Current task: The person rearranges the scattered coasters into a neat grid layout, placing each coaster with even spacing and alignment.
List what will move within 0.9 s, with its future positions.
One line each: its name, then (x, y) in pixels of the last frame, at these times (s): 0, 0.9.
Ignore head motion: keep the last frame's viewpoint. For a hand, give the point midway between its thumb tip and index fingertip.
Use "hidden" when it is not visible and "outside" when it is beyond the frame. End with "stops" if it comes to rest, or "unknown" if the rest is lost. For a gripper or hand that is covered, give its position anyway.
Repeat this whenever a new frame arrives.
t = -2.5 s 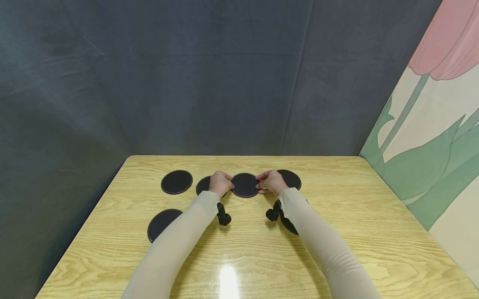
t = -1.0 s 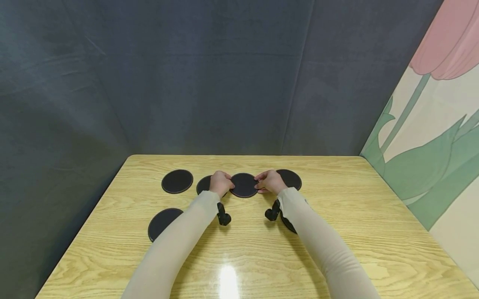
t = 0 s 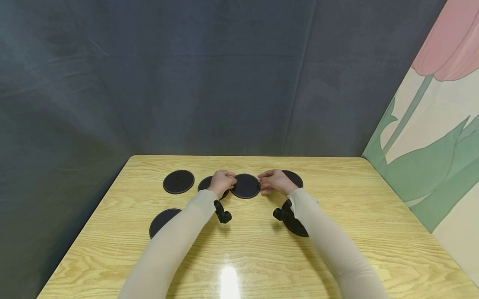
left hand: (241, 178) (266, 168)
right hand: (264, 178) (294, 168)

